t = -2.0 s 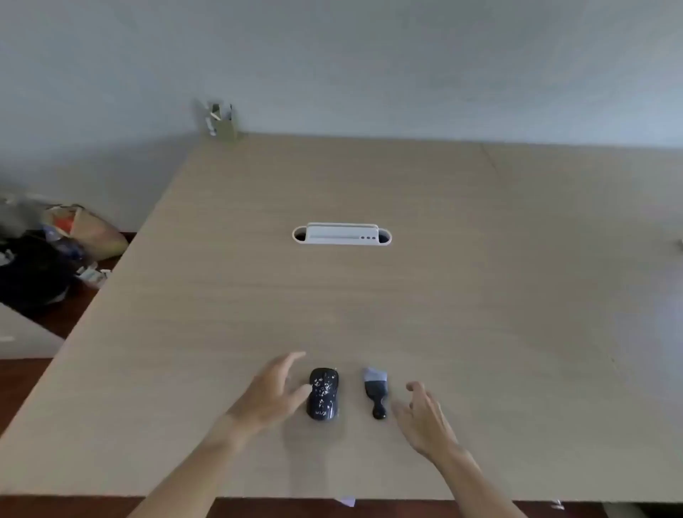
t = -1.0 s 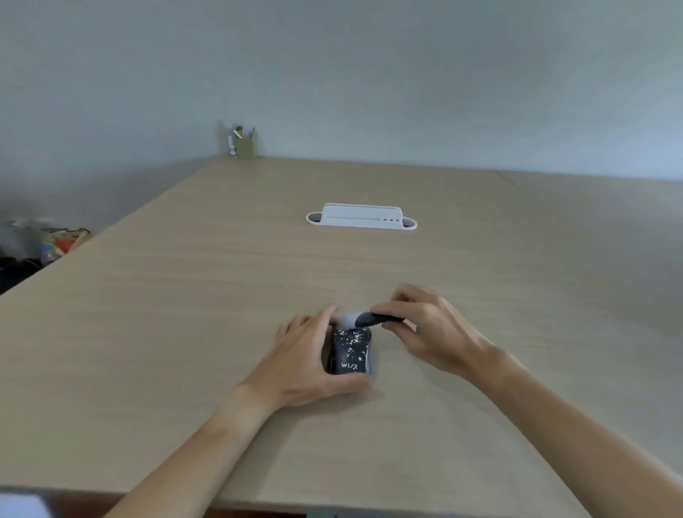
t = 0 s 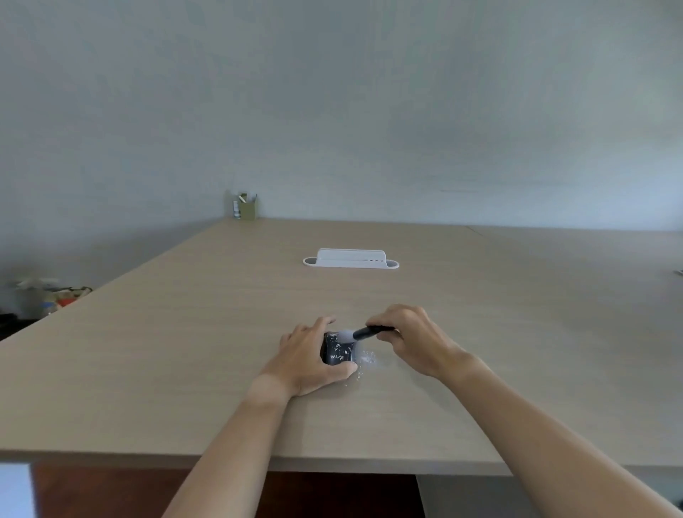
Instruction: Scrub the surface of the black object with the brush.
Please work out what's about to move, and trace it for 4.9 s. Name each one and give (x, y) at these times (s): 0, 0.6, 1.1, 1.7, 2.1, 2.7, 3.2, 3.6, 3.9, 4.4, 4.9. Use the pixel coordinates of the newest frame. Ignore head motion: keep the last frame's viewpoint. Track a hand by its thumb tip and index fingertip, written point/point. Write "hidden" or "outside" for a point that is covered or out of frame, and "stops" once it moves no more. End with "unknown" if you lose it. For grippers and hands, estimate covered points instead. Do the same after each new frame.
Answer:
small black-handled brush with pale bristles: (364, 333) (371, 329) (358, 323) (362, 340) (365, 339) (371, 328) (369, 333) (364, 329) (366, 328) (349, 327) (353, 336)
left hand: (354, 364)/(338, 318) (348, 367)/(342, 320) (348, 369)/(350, 326) (349, 367)/(351, 332) (353, 366)/(351, 335) (355, 366)/(351, 329) (354, 365)/(352, 333) (352, 364)/(351, 331) (351, 366)/(351, 331) (350, 365)/(340, 332) (347, 365)/(336, 336)
right hand: (384, 334)/(367, 333) (392, 324)/(367, 326) (381, 322)/(359, 318) (384, 333)/(358, 337) (388, 335)/(362, 336) (395, 320)/(371, 319) (389, 337)/(371, 330) (376, 323)/(368, 332) (379, 319)/(371, 326) (364, 320)/(361, 329) (375, 329)/(373, 336)

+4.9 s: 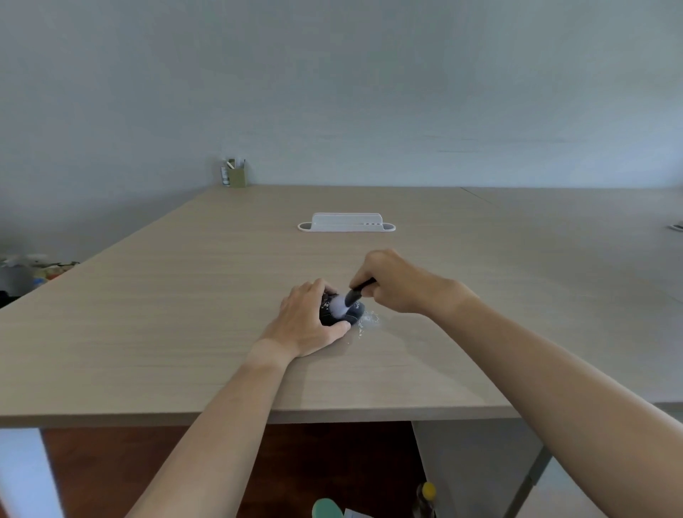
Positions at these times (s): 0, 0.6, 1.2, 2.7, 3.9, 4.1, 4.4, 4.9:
small black-handled brush with pale bristles: (353, 296) (372, 292) (341, 285) (362, 293) (355, 289) (369, 282) (375, 288) (365, 283)
left hand: (348, 324)/(336, 297) (335, 320)/(334, 298) (336, 322)/(328, 302) (335, 320)/(329, 296) (334, 320)/(329, 295) (335, 318)/(328, 295) stops
right hand: (376, 288)/(374, 294) (389, 280)/(365, 292) (364, 281)/(346, 289) (380, 281)/(384, 286) (377, 285)/(364, 287) (391, 276)/(370, 272) (398, 282)/(373, 279) (386, 279)/(370, 271)

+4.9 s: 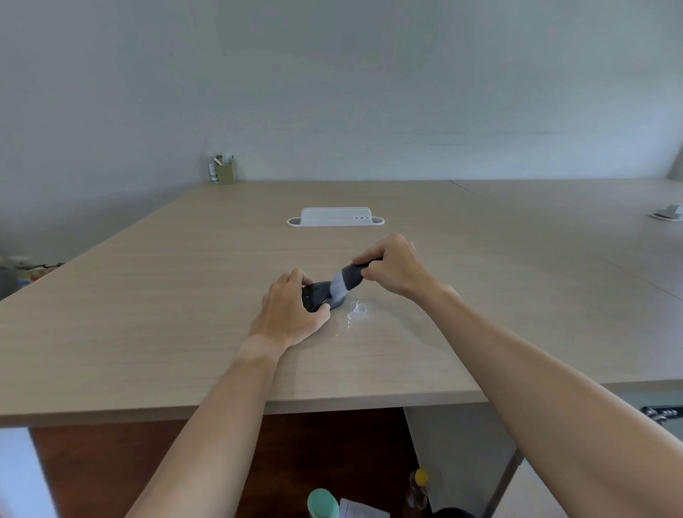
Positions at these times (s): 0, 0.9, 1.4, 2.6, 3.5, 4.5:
small black-handled brush with pale bristles: (352, 276) (325, 284) (332, 285) (346, 284) (352, 273) (342, 282)
left hand: (325, 307)/(312, 292) (330, 314)/(316, 288) (328, 314)/(314, 289) (319, 312)/(316, 289) (310, 310)/(318, 285) (341, 308)/(327, 287)
right hand: (373, 271)/(357, 264) (346, 281)/(328, 272) (357, 281)/(335, 279) (369, 281)/(350, 271) (373, 266)/(352, 259) (365, 277)/(350, 278)

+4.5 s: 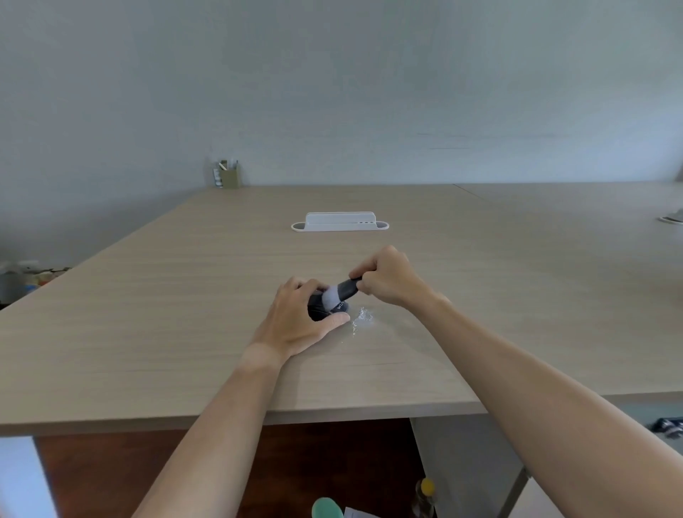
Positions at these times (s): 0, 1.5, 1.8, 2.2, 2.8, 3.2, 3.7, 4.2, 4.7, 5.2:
small black-handled brush with pale bristles: (347, 288) (342, 282) (348, 283) (341, 286) (354, 283) (351, 281) (338, 275) (340, 288) (353, 288) (348, 277)
left hand: (346, 315)/(332, 294) (328, 323)/(326, 282) (332, 323)/(324, 279) (329, 323)/(322, 278) (325, 321)/(322, 277) (322, 322)/(323, 280) (327, 317)/(322, 278) (321, 318)/(316, 272) (318, 319)/(314, 269) (320, 319)/(311, 265)
right hand: (370, 284)/(355, 284) (365, 285)/(348, 274) (371, 280)/(353, 270) (366, 286)/(348, 273) (375, 280)/(355, 269) (374, 277)/(353, 267) (361, 270)/(343, 266) (362, 277)/(342, 280) (372, 276)/(358, 289) (368, 264)/(348, 267)

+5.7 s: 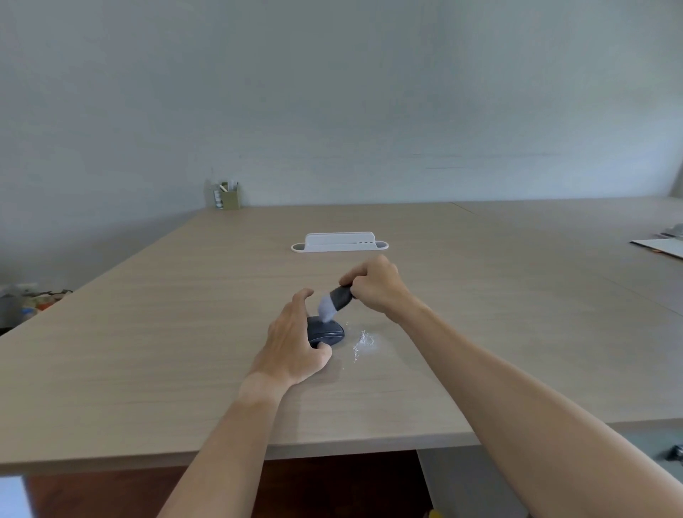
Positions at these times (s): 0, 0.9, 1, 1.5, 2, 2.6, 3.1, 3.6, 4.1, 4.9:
small black-handled brush with pale bristles: (340, 297) (336, 311) (344, 311) (350, 303) (344, 301) (348, 304) (348, 300) (336, 310) (334, 318) (339, 311)
left hand: (322, 344)/(312, 292) (320, 341)/(313, 295) (320, 343)/(315, 296) (327, 346)/(327, 318) (333, 348)/(330, 320) (349, 349)/(325, 315) (343, 348)/(325, 316) (320, 341)/(319, 319) (319, 338)/(318, 322) (332, 338)/(317, 327)
right hand: (366, 287)/(344, 285) (362, 303)/(336, 299) (366, 300)/(343, 297) (370, 295)/(352, 295) (366, 287)/(351, 290) (367, 291)/(346, 296) (369, 288)/(354, 291) (360, 303)/(337, 295) (361, 309)/(333, 304) (363, 310)/(343, 299)

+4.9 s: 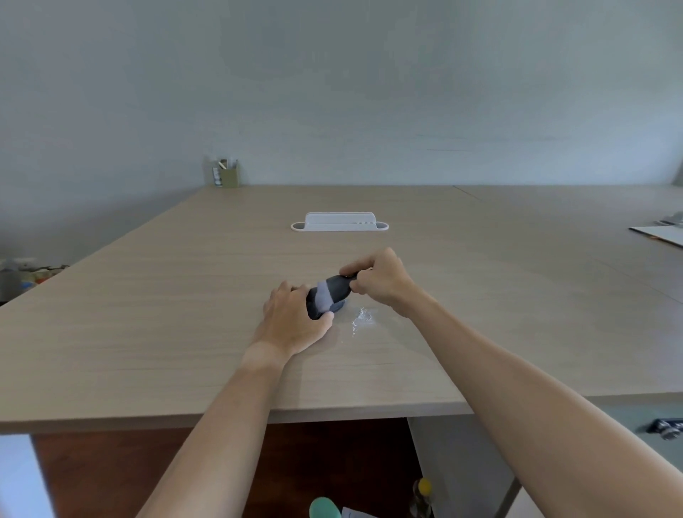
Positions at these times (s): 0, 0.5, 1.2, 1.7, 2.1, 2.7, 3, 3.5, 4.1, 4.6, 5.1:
small black-handled brush with pale bristles: (338, 287) (347, 283) (338, 287) (353, 275) (357, 275) (342, 287) (346, 274) (345, 289) (347, 276) (343, 282) (335, 293)
left hand: (331, 313)/(316, 303) (339, 313)/(321, 297) (343, 315)/(322, 285) (333, 315)/(322, 288) (324, 316)/(322, 290) (322, 317)/(318, 292) (317, 317)/(318, 292) (304, 316)/(317, 293) (292, 314)/(319, 289) (342, 310)/(321, 295) (336, 312)/(317, 279)
right hand: (362, 286)/(343, 276) (370, 280)/(353, 272) (364, 285)/(344, 277) (374, 276)/(360, 269) (379, 273)/(361, 264) (366, 282)/(345, 274) (370, 269)/(351, 267) (368, 278)/(346, 277) (371, 269)/(352, 265) (367, 272)/(349, 273) (360, 288)/(339, 285)

